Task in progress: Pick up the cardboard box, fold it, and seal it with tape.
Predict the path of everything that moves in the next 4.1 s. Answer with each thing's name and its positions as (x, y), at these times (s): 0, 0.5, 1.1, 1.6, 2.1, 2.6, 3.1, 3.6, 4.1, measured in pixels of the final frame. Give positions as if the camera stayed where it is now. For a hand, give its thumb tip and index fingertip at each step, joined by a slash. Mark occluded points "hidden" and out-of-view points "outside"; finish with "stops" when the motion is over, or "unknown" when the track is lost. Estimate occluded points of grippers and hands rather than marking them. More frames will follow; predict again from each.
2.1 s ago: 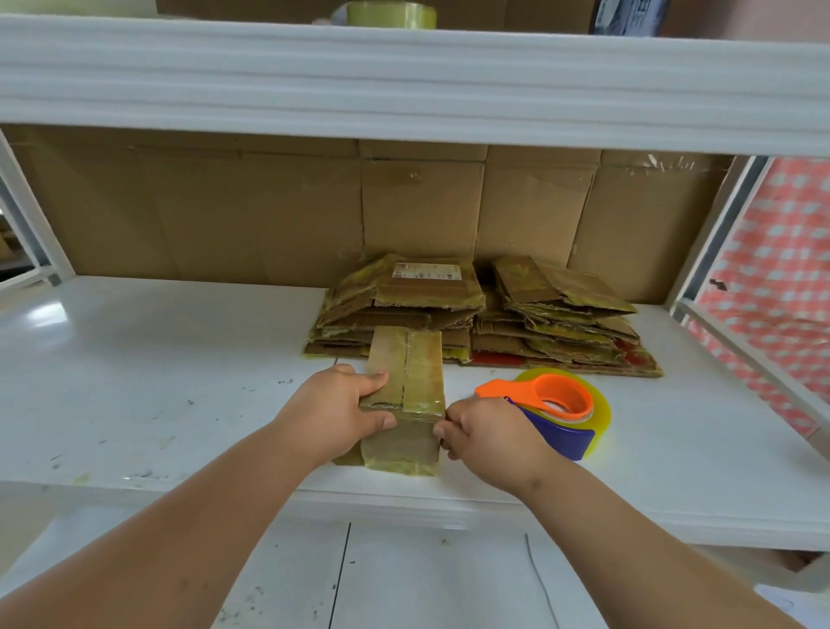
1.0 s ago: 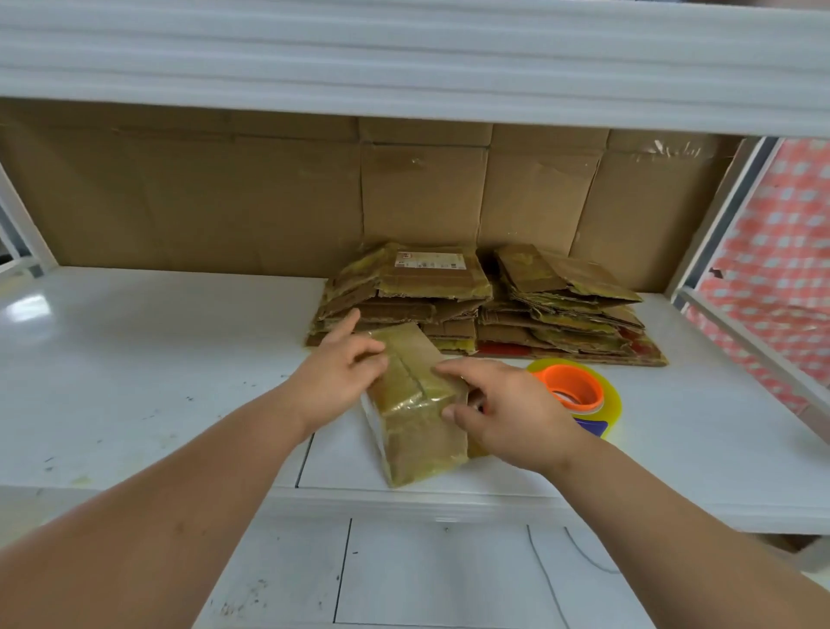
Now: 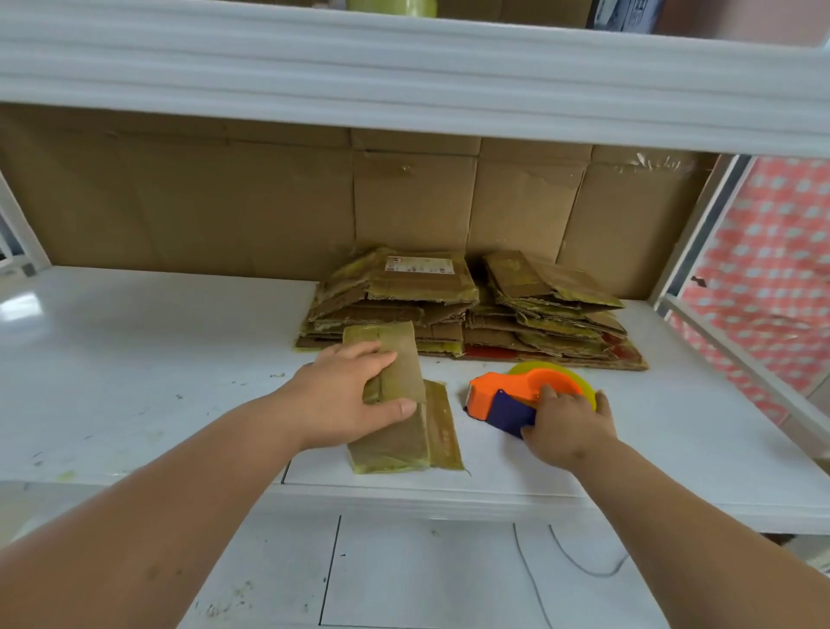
orange and blue tape dispenser: (529, 398) (511, 360) (487, 387) (485, 383) (519, 392) (526, 386) (528, 394) (519, 407) (520, 414)
left hand: (414, 403)/(396, 346) (383, 340)/(390, 321) (411, 344)/(423, 348) (390, 330)/(396, 344) (280, 332)/(281, 339) (297, 380)/(301, 387) (324, 410)/(326, 418) (349, 407)/(345, 423) (408, 353)/(399, 310)
right hand: (525, 422)/(540, 396) (508, 385)/(522, 369) (509, 415)/(497, 379) (479, 346)/(517, 374) (499, 368)/(533, 381) (488, 352)/(526, 376) (486, 361)/(525, 384) (474, 381)/(509, 399) (482, 388)/(515, 407)

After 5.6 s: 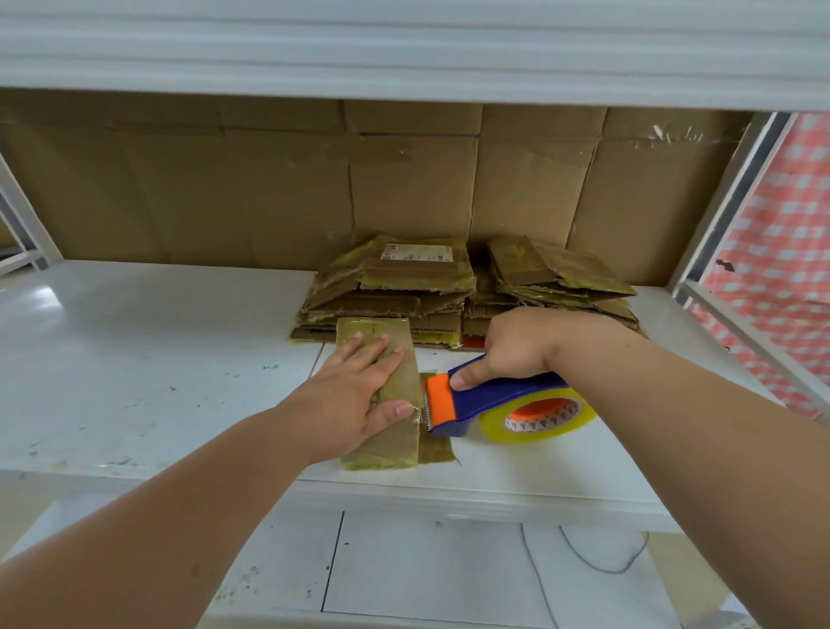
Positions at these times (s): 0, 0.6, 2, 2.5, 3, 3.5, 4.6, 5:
small cardboard box: (383, 394) (385, 396) (378, 399) (372, 401) (375, 400) (374, 398) (359, 391) (317, 388)
orange and blue tape dispenser: (510, 402) (508, 384) (546, 407) stops
left hand: (412, 405)/(403, 344) (415, 405)/(404, 343) (387, 427)/(380, 356) (344, 409)/(369, 371) (337, 415)/(368, 381) (355, 407)/(372, 374) (337, 417)/(339, 375) (295, 375)/(263, 381)
right hand: (445, 377)/(501, 376) (468, 364)/(523, 370) (430, 411)/(436, 404) (403, 414)/(399, 390) (402, 414)/(404, 395) (393, 409)/(404, 390) (388, 427)/(387, 361) (350, 423)/(318, 372)

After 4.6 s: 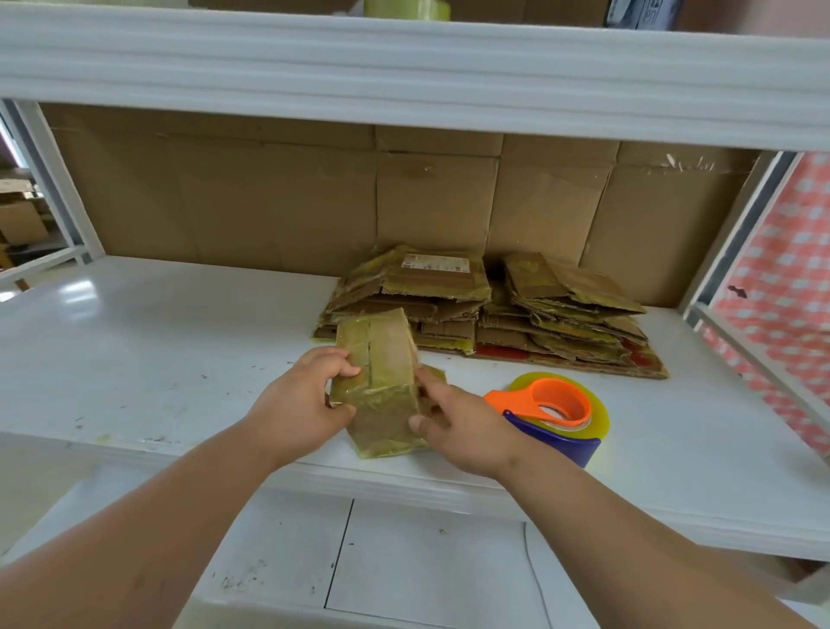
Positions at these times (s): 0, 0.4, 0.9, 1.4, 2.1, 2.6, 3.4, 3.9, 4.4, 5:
small cardboard box: (381, 384) (345, 379) (295, 334) (214, 338) (131, 310) (106, 288) (116, 273) stops
left hand: (359, 407)/(363, 369) (325, 365)/(293, 371) (263, 374)/(233, 346) (143, 349)/(148, 316) (66, 307)/(79, 315) (49, 291)/(60, 281) (51, 298)/(67, 280) (70, 301)/(79, 303) (218, 320)/(228, 324) (288, 299)/(298, 300)
right hand: (406, 419)/(407, 359) (372, 412)/(345, 364) (321, 351)/(337, 348) (250, 325)/(250, 321) (148, 302)/(164, 286) (125, 310)/(138, 270) (133, 296)/(164, 261) (185, 312)/(197, 291) (341, 322)/(338, 318) (403, 293)/(408, 270)

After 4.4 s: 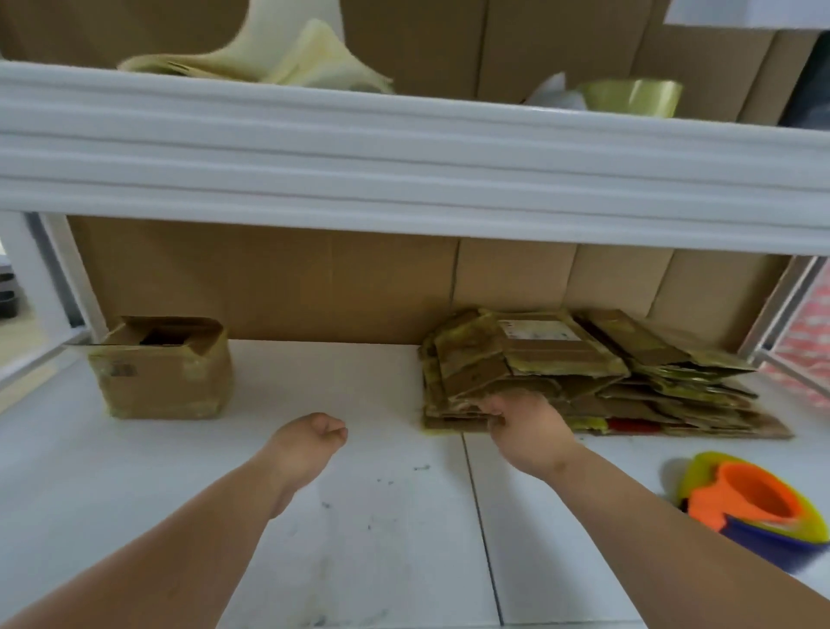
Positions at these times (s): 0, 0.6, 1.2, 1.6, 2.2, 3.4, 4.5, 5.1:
larger cardboard box with white label: (525, 350) (521, 347) (496, 355) (505, 389) (497, 420) (494, 428) (502, 441) (502, 445)
left hand: (342, 429)/(344, 429) (415, 391)/(415, 388) (533, 411)/(464, 343) (446, 392)/(455, 381) (503, 476)/(464, 405) (475, 358)/(416, 380) (533, 442)/(468, 407) (495, 442)/(465, 351)
right hand: (496, 418)/(477, 410) (538, 372)/(530, 343) (554, 337)/(540, 333) (604, 398)/(581, 379) (572, 393)/(556, 398) (632, 423)/(609, 370) (640, 428)/(599, 410) (602, 404)/(603, 360)

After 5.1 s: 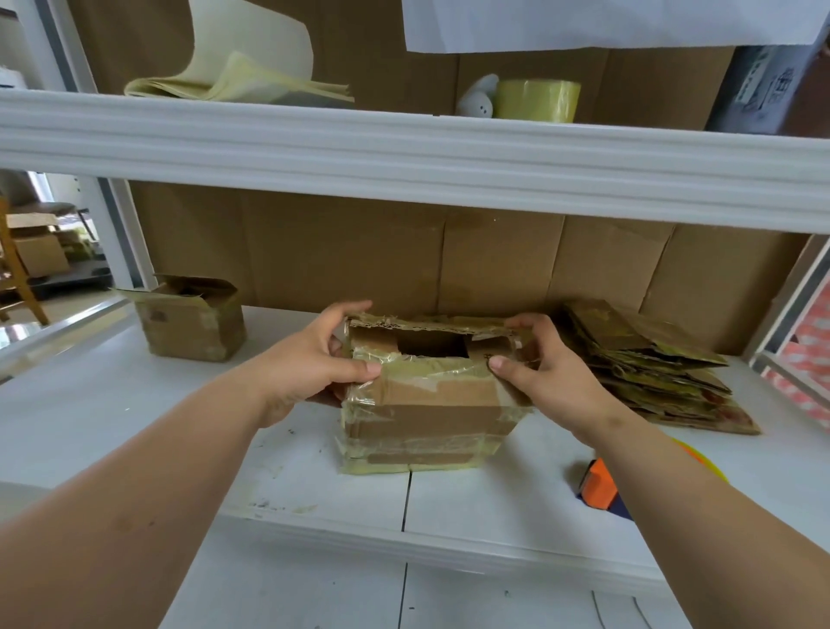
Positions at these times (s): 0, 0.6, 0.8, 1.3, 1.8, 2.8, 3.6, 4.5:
orange and blue tape dispenser: (629, 482) (629, 482) (629, 482) (629, 482) (629, 482) (643, 376) (493, 331) (475, 329)
larger cardboard box with white label: (432, 396) (447, 414) (446, 414) (447, 415) (447, 415) (445, 416) (445, 420) (450, 431)
left hand: (383, 370)/(377, 303) (394, 354)/(407, 330) (391, 357)/(404, 333) (425, 375)/(411, 331) (426, 367)/(418, 334) (422, 355)/(420, 332) (417, 334)/(426, 323) (394, 322)/(403, 343)
right hand: (490, 356)/(503, 322) (508, 356)/(511, 361) (508, 358)/(506, 354) (502, 362)/(491, 343) (604, 433)/(599, 411) (616, 388)/(628, 375) (492, 367)/(503, 330) (468, 317)/(475, 303)

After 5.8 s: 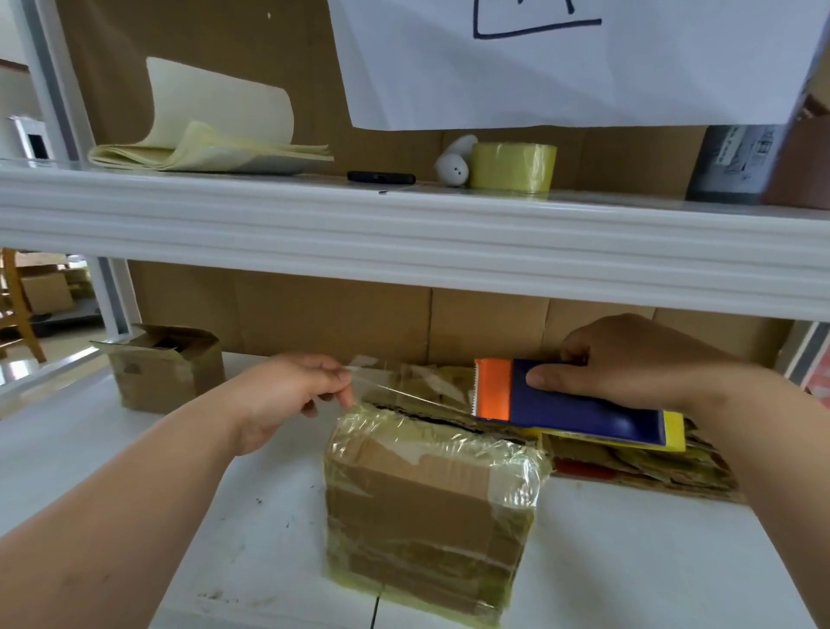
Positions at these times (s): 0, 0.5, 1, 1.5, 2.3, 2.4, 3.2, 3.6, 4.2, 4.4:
orange and blue tape dispenser: (577, 405) (584, 410) (591, 463) (568, 437) (533, 407) (532, 408) (518, 434) (523, 446) (528, 448) (542, 444)
larger cardboard box with white label: (432, 506) (432, 506) (432, 506) (432, 506) (432, 506) (432, 506) (421, 514) (420, 522) (430, 528) (438, 529)
left hand: (344, 379)/(348, 403) (358, 377)/(357, 400) (345, 393)/(336, 418) (342, 392)/(318, 416) (326, 401)/(302, 424) (329, 407)/(310, 429) (349, 455)/(352, 466) (322, 396)/(332, 383) (452, 495)/(424, 370) (453, 512)/(431, 373)
right hand: (521, 368)/(582, 378) (531, 359)/(606, 388) (517, 400)/(592, 434) (493, 381)/(560, 405) (465, 368)/(542, 368) (461, 376)/(539, 373) (460, 408)/(529, 411) (472, 421)/(541, 426) (474, 423)/(542, 424) (489, 437)/(551, 421)

